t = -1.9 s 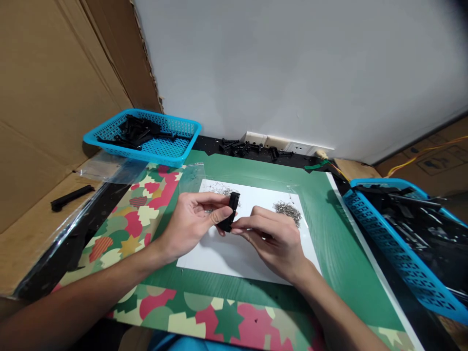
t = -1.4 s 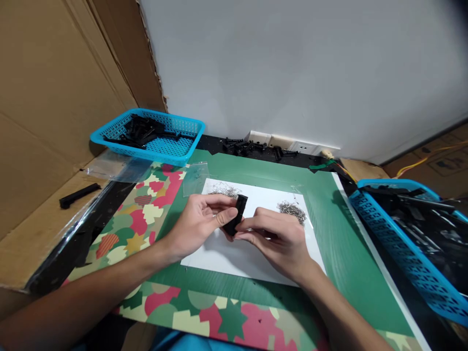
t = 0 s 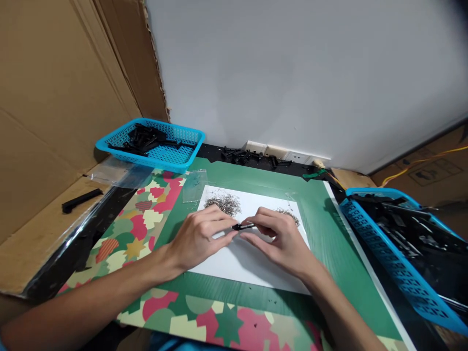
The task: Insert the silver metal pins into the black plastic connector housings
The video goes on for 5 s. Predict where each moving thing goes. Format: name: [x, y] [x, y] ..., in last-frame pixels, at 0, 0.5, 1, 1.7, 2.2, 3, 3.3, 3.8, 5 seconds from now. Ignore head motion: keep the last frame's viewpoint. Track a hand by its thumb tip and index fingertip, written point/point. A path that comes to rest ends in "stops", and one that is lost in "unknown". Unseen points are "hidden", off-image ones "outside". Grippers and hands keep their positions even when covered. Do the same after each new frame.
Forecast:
black plastic connector housing: [241, 226] [238, 228] [238, 227] [236, 228] [236, 226] [307, 215] [457, 235] hidden hidden
left hand: [233, 231]/[239, 227] [233, 233]/[236, 230] [234, 232]/[236, 230] [234, 232]/[233, 234] [235, 231]/[235, 233] [234, 230]/[247, 224] [234, 241]/[246, 235] [234, 235]/[247, 238] [227, 207]/[231, 205]
right hand: [245, 230]/[242, 228] [247, 216]/[248, 220] [243, 214]/[244, 219] [240, 215]/[242, 222] [240, 215]/[243, 223] [319, 223]/[312, 223] outside/[467, 249] [277, 165]/[275, 162] [242, 219]/[238, 220]

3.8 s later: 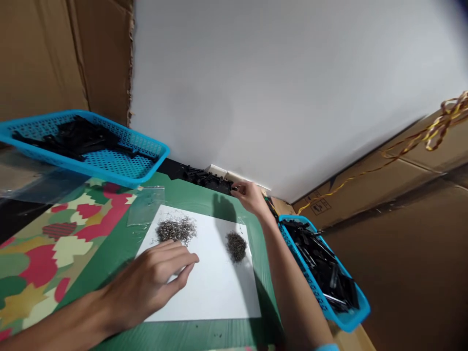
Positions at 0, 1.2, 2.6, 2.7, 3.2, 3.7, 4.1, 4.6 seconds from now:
black plastic connector housing: hidden [190, 223] [198, 228] [199, 230] [200, 229] [200, 230] [203, 238] [202, 238]
left hand: [189, 264]/[201, 267] [186, 234]/[190, 230] [195, 245]/[197, 243] [195, 247]/[198, 247] [193, 250]/[196, 251] [192, 249]/[195, 238] [195, 256]/[195, 230] [194, 258]/[191, 243]
right hand: [234, 192]/[233, 188] [199, 246]/[195, 246] [202, 246]/[203, 245] [199, 250]/[201, 249] [198, 250]/[199, 251] [204, 248]/[204, 252] [203, 256]/[202, 261] [204, 258]/[206, 266]

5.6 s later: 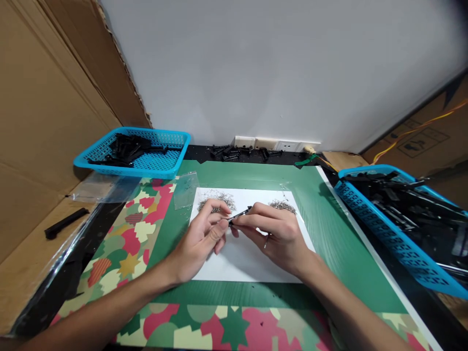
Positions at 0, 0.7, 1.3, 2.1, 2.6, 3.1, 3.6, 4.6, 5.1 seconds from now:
black plastic connector housing: [239, 214] [242, 224] [238, 226] [236, 228] [237, 230] [237, 230] [238, 232] [234, 232] [232, 229]
thin metal rod tool: [266, 243] hidden hidden hidden hidden hidden [244, 212] [240, 222] [238, 224]
left hand: [227, 219]/[228, 214] [231, 230]/[232, 222] [231, 233]/[235, 228] [232, 234]/[236, 230] [232, 235]/[236, 232] [231, 236]/[236, 233] [231, 239]/[237, 233] [232, 236]/[236, 233] [231, 234]/[234, 230]
right hand: [242, 222]/[233, 224] [257, 216]/[238, 202] [243, 211]/[243, 219] [240, 216]/[238, 226] [241, 216]/[240, 225] [239, 217]/[239, 226] [239, 218]/[239, 231] [243, 231]/[248, 243] [242, 231]/[241, 241]

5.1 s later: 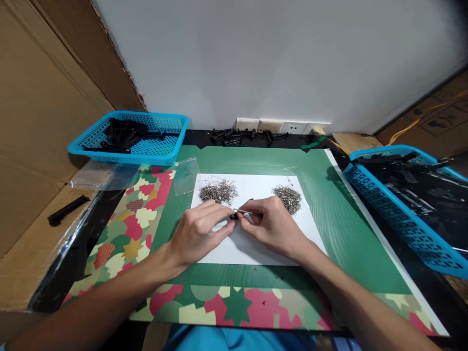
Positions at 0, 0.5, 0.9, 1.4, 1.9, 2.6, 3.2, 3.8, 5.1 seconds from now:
black plastic connector housing: [234, 215] [243, 210] [242, 212] [240, 218] [240, 218] [247, 206] [356, 194] outside hidden
thin metal rod tool: [240, 211] [240, 222] [243, 210] [249, 194] [247, 196] hidden hidden hidden hidden
left hand: [232, 220]/[236, 217] [230, 220]/[237, 218] [233, 223]/[237, 218] [234, 224]/[239, 220] [233, 225]/[239, 219] [233, 220]/[238, 211] [236, 230]/[243, 220] [234, 228]/[240, 218] [235, 227]/[246, 227]
right hand: [244, 218]/[243, 227] [246, 223]/[243, 232] [258, 200]/[247, 206] [237, 204]/[241, 210] [236, 206]/[240, 213] [270, 190]/[255, 192] [392, 184]/[375, 184] outside outside/[446, 146]

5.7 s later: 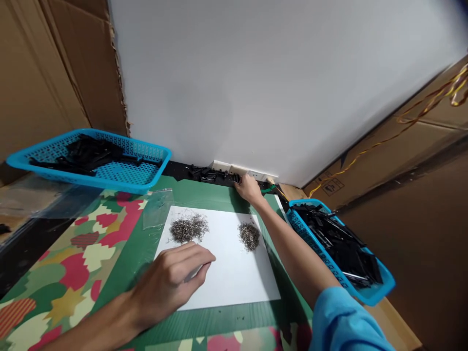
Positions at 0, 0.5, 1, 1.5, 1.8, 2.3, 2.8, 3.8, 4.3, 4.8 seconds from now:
black plastic connector housing: hidden [217, 201] [197, 231] [191, 205] [192, 207] [206, 227] [204, 223] [209, 227] [208, 230] [213, 229]
left hand: [204, 263]/[217, 265] [187, 219]/[182, 192] [193, 227]/[195, 227] [193, 220]/[195, 214] [194, 221]/[196, 218] [205, 239]/[208, 240] [203, 238]/[206, 238] [209, 247]/[198, 225] [210, 251]/[197, 225] [205, 239]/[200, 232]
right hand: [235, 183]/[239, 179] [230, 208]/[233, 213] [213, 235]/[213, 239] [206, 246]/[200, 251] [204, 246]/[203, 251] [214, 232]/[214, 238] [211, 236]/[209, 239] [215, 246]/[211, 246] [214, 246]/[208, 247] [216, 247]/[210, 241]

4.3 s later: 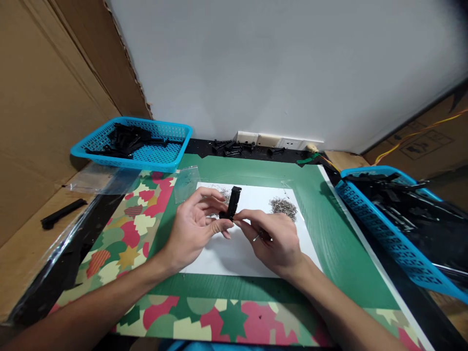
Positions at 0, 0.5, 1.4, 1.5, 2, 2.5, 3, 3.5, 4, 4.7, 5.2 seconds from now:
black plastic connector housing: [233, 204] [239, 203] [237, 204] [238, 204] [238, 207] [238, 208] [236, 205] [239, 207] [235, 208] [239, 211] [242, 211]
thin metal rod tool: [256, 238] [255, 243] [254, 254] [256, 256] [257, 261] [258, 259] [262, 245] [256, 256] [256, 257] [265, 250] [266, 245]
left hand: [236, 226]/[221, 199] [230, 213]/[225, 206] [235, 223]/[226, 213] [235, 223]/[226, 214] [235, 230]/[227, 219] [234, 230]/[220, 219] [234, 222]/[222, 213] [235, 223]/[225, 213] [240, 235]/[222, 211] [239, 240]/[226, 216] [234, 231]/[228, 217]
right hand: [241, 221]/[235, 221] [244, 221]/[235, 215] [250, 226]/[240, 234] [250, 228]/[240, 231] [249, 231]/[240, 231] [254, 232]/[235, 226] [248, 223]/[245, 215] [259, 232]/[243, 224] [256, 230]/[244, 226] [262, 223]/[240, 228] [262, 222]/[242, 225]

